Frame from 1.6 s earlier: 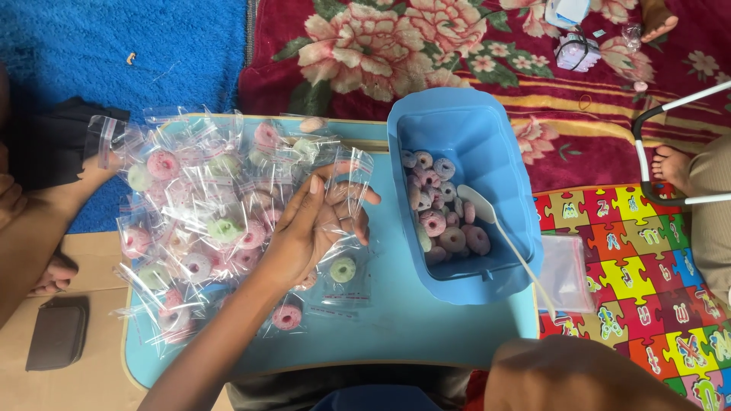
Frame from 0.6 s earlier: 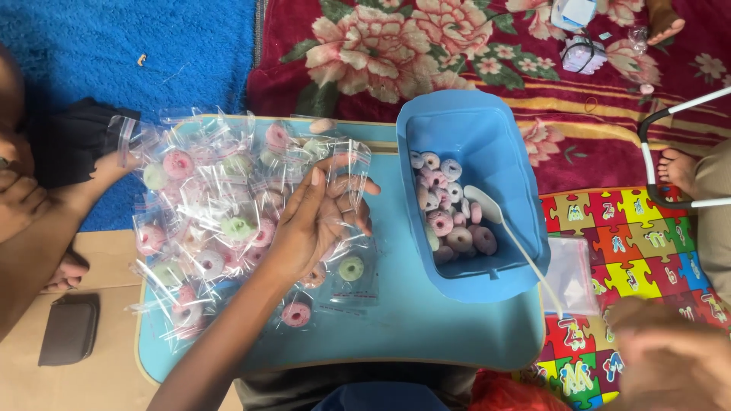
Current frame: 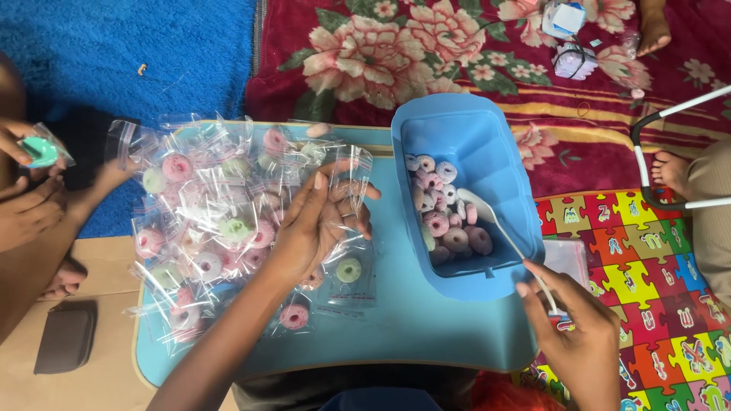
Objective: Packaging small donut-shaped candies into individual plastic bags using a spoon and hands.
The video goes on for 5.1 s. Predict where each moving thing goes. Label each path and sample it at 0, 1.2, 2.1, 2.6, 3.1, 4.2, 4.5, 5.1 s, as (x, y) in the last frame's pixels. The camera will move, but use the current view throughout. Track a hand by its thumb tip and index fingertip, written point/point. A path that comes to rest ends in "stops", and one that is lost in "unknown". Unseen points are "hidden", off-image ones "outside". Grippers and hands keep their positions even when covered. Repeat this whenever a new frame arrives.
white plastic spoon: (509, 241) (501, 169) (514, 161) (483, 158) (487, 150) (477, 153) (479, 156) (486, 163)
small clear plastic bag: (353, 183) (362, 188) (362, 191) (365, 192) (372, 195) (376, 207) stops
left hand: (321, 180)/(352, 168) (331, 183)/(363, 174) (332, 184)/(365, 174) (335, 185)/(367, 174) (342, 189)/(374, 180) (351, 194)/(385, 188) stops
right hand: (522, 291)/(527, 264) (531, 189)/(523, 183) (567, 159)/(562, 209) (527, 163)/(520, 170) (535, 149)/(524, 162) (524, 139)/(519, 180) (528, 144)/(523, 180) (536, 141)/(527, 184)

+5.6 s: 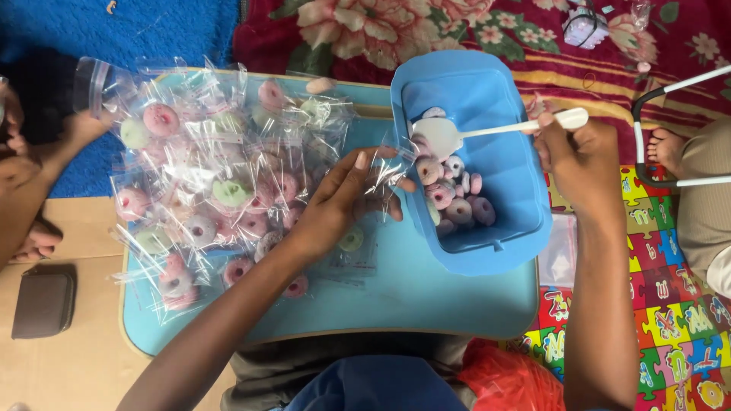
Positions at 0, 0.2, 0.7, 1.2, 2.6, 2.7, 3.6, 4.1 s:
white plastic spoon: (493, 130) (501, 126) (542, 118) (538, 143) (556, 166) (550, 166) (525, 168) (502, 158)
small clear plastic bag: (388, 171) (389, 170) (385, 172) (386, 180) (343, 183) (334, 183) (333, 175) (333, 175)
pink donut-shaped candy: hidden (422, 141) (438, 116) (396, 163) (339, 171) (335, 172) stops
left hand: (365, 158)/(398, 156) (363, 158)/(398, 155) (358, 156)/(398, 153) (363, 159)/(399, 177) (361, 206)/(344, 211) (357, 198)/(352, 189) (425, 202)/(417, 185) (400, 241)/(393, 212)
right hand: (544, 112)/(537, 142) (554, 105)/(539, 123) (618, 103)/(601, 142) (620, 134)/(598, 171) (641, 206)/(595, 230) (633, 205)/(592, 224) (596, 186)/(572, 218) (577, 161)/(569, 205)

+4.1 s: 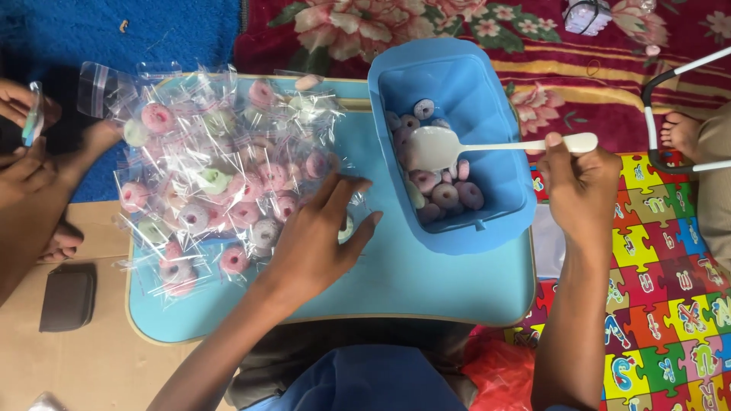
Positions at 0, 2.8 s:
white plastic spoon: (496, 146) (476, 132)

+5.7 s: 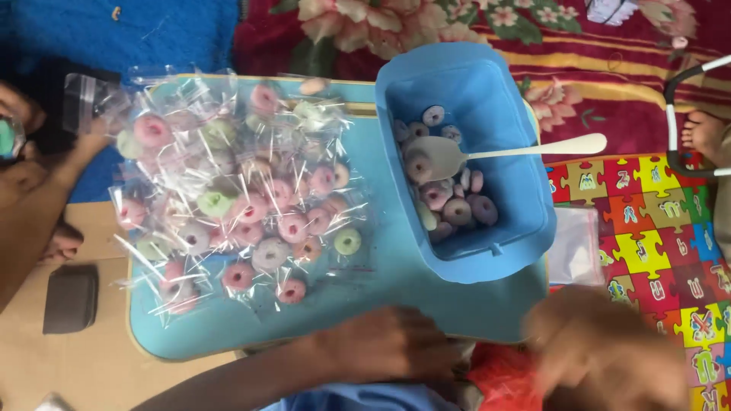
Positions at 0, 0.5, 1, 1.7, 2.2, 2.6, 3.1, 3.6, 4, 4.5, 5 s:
white plastic spoon: (500, 152) (500, 152) (500, 152) (500, 152) (500, 152) (500, 152) (500, 152) (497, 150) (484, 103) (560, 73) (610, 28)
small clear plastic bag: hidden (567, 237) (555, 261) (497, 205) (484, 95) (484, 92) (448, 22) (432, 10) outside (417, 8) (435, 57)
peach donut-shaped candy: (419, 168) (419, 168) (419, 168) (419, 168) (419, 168) (419, 168) (419, 168) (419, 168) (418, 157) (454, 113) (470, 44)
left hand: (447, 370)/(443, 360) (320, 347)/(309, 342) (335, 291)/(337, 294) (452, 225)/(459, 162) (489, 96)/(494, 68) (467, 100)/(446, 23) (417, 34)/(430, 64) (410, 24)/(400, 59) (389, 6)/(381, 26) (403, 41)/outside (436, 60)/(438, 72)
right hand: (612, 339)/(548, 314) (570, 245)/(544, 272) (536, 260)/(513, 279) (530, 253)/(552, 253) (492, 79)/(487, 70) (497, 75)/(506, 86) (628, 125)/(657, 109) (517, 141)/(558, 127) (526, 75)/(522, 77) (642, 33)/(628, 46) outside/(716, 7)

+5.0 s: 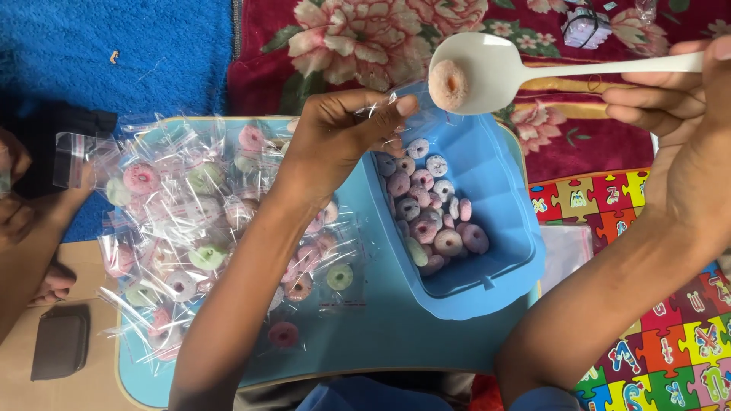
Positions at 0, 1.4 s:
left hand: (410, 110)/(414, 120) (414, 107)/(427, 146)

